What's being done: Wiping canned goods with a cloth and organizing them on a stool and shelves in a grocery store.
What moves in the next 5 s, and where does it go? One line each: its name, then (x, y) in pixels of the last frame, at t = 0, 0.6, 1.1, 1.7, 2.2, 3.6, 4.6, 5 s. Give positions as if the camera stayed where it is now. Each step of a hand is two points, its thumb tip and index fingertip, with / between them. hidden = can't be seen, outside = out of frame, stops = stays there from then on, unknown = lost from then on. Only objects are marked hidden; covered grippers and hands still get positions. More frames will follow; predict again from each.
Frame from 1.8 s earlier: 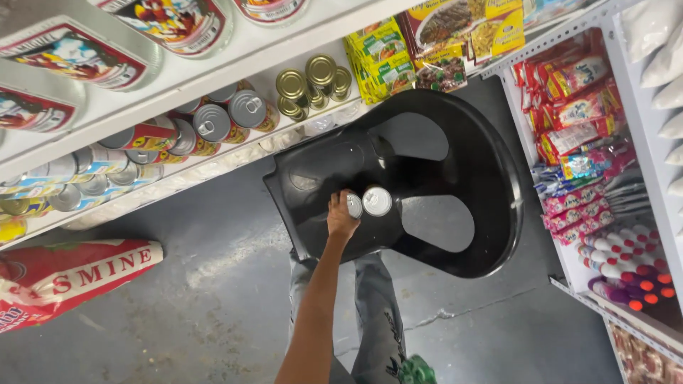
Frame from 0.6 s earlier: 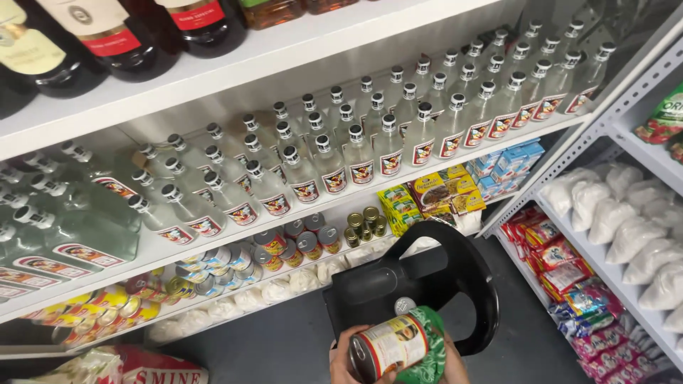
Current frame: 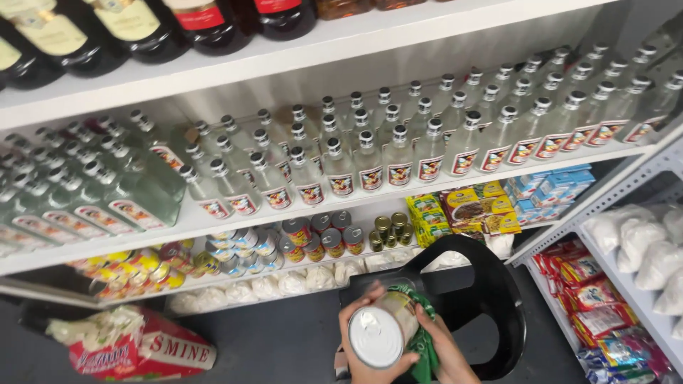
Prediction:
green patterned cloth: (423, 336) (391, 342) (426, 328) (451, 331) (454, 346) (378, 300) (253, 356) outside
red and yellow corn can: (383, 330) (384, 321) (391, 335) (394, 330) (399, 324) (394, 356) (314, 261) (320, 231)
left hand: (417, 350)/(368, 297) (409, 342)/(386, 305) (413, 358)/(386, 313) (413, 344)/(390, 301) (426, 348)/(392, 294) (382, 360)/(390, 323) (256, 340)/(250, 352) outside
right hand: (422, 309)/(406, 307) (386, 348)/(393, 335) (415, 332)/(416, 319) (451, 333)/(441, 321) (455, 335)/(441, 327) (413, 309)/(399, 288) (312, 275)/(312, 237) (323, 241)/(316, 212)

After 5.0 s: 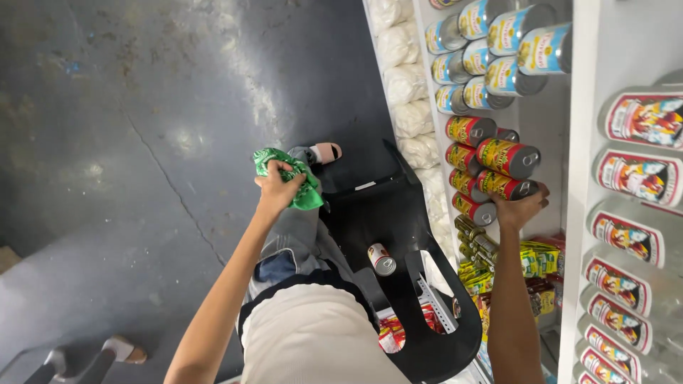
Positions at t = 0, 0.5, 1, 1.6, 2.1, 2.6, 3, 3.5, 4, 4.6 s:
green patterned cloth: (290, 177) (333, 166) (361, 301) (299, 360) (274, 332) (342, 354) (396, 366) (430, 354) outside outside
red and yellow corn can: (381, 259) (381, 259) (381, 259) (381, 259) (383, 261) (364, 335) outside outside outside outside
left hand: (306, 175)/(290, 168) (338, 178)/(335, 163) (368, 301)/(372, 273) (357, 282)/(375, 272) (373, 267)/(394, 261) (358, 347)/(381, 322) outside outside outside outside
right hand: (491, 189)/(540, 183) (497, 195)/(554, 197) (357, 306)/(388, 289) (292, 369)/(310, 357) (271, 343)/(284, 324) (354, 363)/(345, 343) (404, 368)/(402, 353) (429, 370)/(427, 352) outside outside

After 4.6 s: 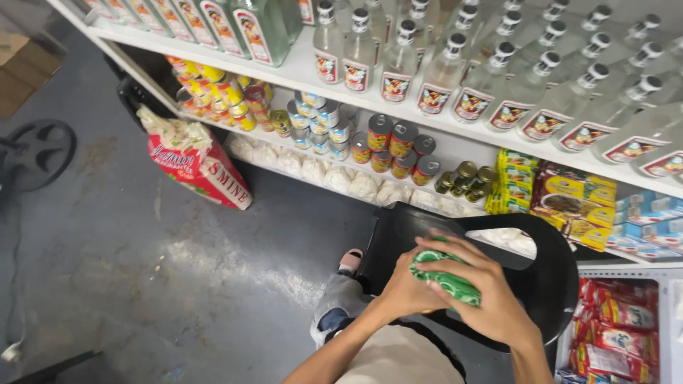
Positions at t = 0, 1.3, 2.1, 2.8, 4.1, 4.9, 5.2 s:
green patterned cloth: (446, 276) (479, 276) (393, 250) (348, 236) (359, 263) (417, 323) (430, 318)
red and yellow corn can: (429, 267) (424, 274) (412, 291) (426, 169) (429, 147) stops
black plastic chair: (470, 272) (470, 272) (470, 272) (470, 272) (466, 269) (477, 357) outside
left hand: (460, 297)/(451, 244) (416, 280)/(432, 241) (418, 310)/(439, 279) (353, 225)/(349, 222) (359, 265)/(357, 253) (415, 323)/(419, 313) (423, 317)/(433, 296)
right hand: (436, 286)/(423, 268) (470, 282)/(471, 258) (422, 317)/(408, 253) (423, 180)/(442, 149) (549, 270)/(596, 269) outside outside

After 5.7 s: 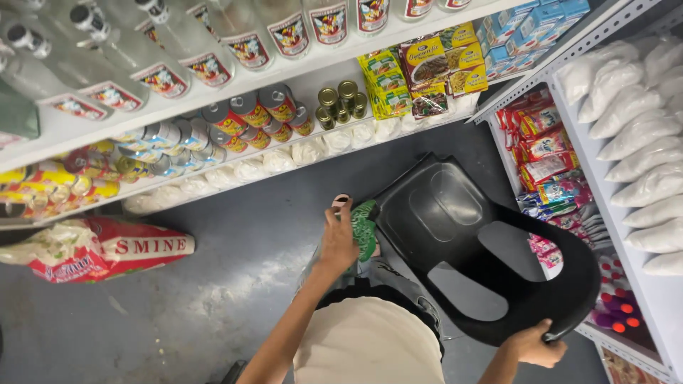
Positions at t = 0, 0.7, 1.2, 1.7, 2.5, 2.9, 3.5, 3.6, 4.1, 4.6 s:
green patterned cloth: (364, 228) (326, 172) (312, 204) (317, 178) (359, 127) (357, 127) (353, 120) (360, 121) (405, 210) (420, 223)
small gold can: hidden hidden hidden (389, 134) (455, 221) (461, 223) stops
small gold can: hidden hidden hidden hidden (373, 97) (373, 97) (376, 104) (382, 118) (431, 222) (446, 224)
small gold can: hidden hidden hidden hidden (360, 99) (359, 100) (357, 91) (360, 92) (420, 190) (443, 210)
left hand: (348, 242)/(348, 201) (323, 154)/(322, 138) (296, 189)/(303, 178) (322, 158)/(312, 159) (356, 118)/(350, 91) (362, 117)/(348, 95) (360, 109)/(346, 89) (362, 111)/(349, 89) (416, 204)/(411, 186) (424, 217)/(440, 202)
right hand: (552, 321)/(553, 334) (344, 129)/(357, 97) (346, 126)/(321, 123) (377, 137)/(398, 127) (447, 211)/(464, 221) (425, 166)/(442, 158) (371, 119)/(376, 101) (373, 133)/(385, 118) (420, 225)/(438, 222) (434, 238)/(451, 226)

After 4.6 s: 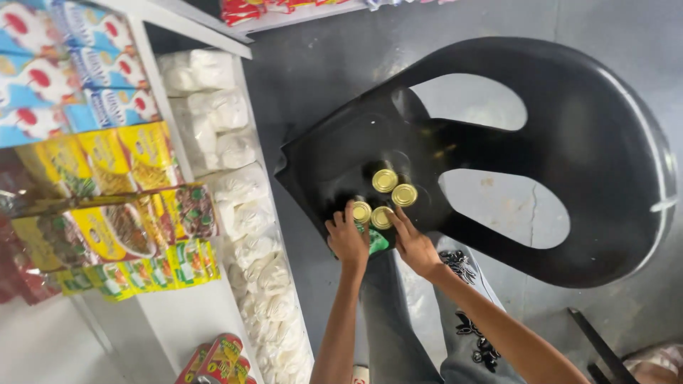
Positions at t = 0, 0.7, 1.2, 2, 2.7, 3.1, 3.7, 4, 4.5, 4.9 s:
green patterned cloth: (375, 240) (413, 284) (431, 296) (369, 344) (334, 360) outside outside outside outside outside
small gold can: (361, 211) (363, 222) (362, 227) (382, 346) (356, 354) (340, 358) outside outside outside outside
left hand: (367, 225)/(349, 203) (415, 275)/(381, 267) (349, 212)/(363, 214) (375, 310)/(389, 303) unknown
right hand: (400, 238)/(387, 210) (415, 274)/(403, 263) (427, 292)/(425, 281) (388, 353)/(366, 335) (341, 367)/(350, 350) outside outside outside outside outside

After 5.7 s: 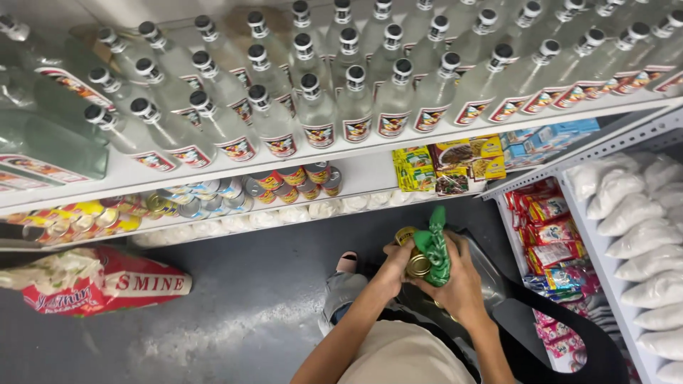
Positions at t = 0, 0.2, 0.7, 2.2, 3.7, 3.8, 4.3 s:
green patterned cloth: (434, 247) (403, 253) (393, 205) outside (454, 333) (457, 337) (513, 333)
small gold can: (462, 315) (462, 315) (462, 315) (462, 315) (461, 324) (466, 322) (511, 308)
small gold can: (416, 259) (397, 243) (363, 215) hidden (377, 182) stops
left hand: (414, 236)/(392, 244) (392, 240)/(392, 252) (357, 236)/(361, 236) (379, 265)/(387, 272) (410, 326)/(406, 327) (414, 314)/(419, 322) (502, 341)/(508, 278)
right hand: (411, 286)/(433, 236) (404, 284)/(399, 249) (384, 217)/(392, 195) (425, 382)/(430, 382) (444, 325)/(470, 326) (449, 328)/(472, 331) (503, 324)/(505, 301)

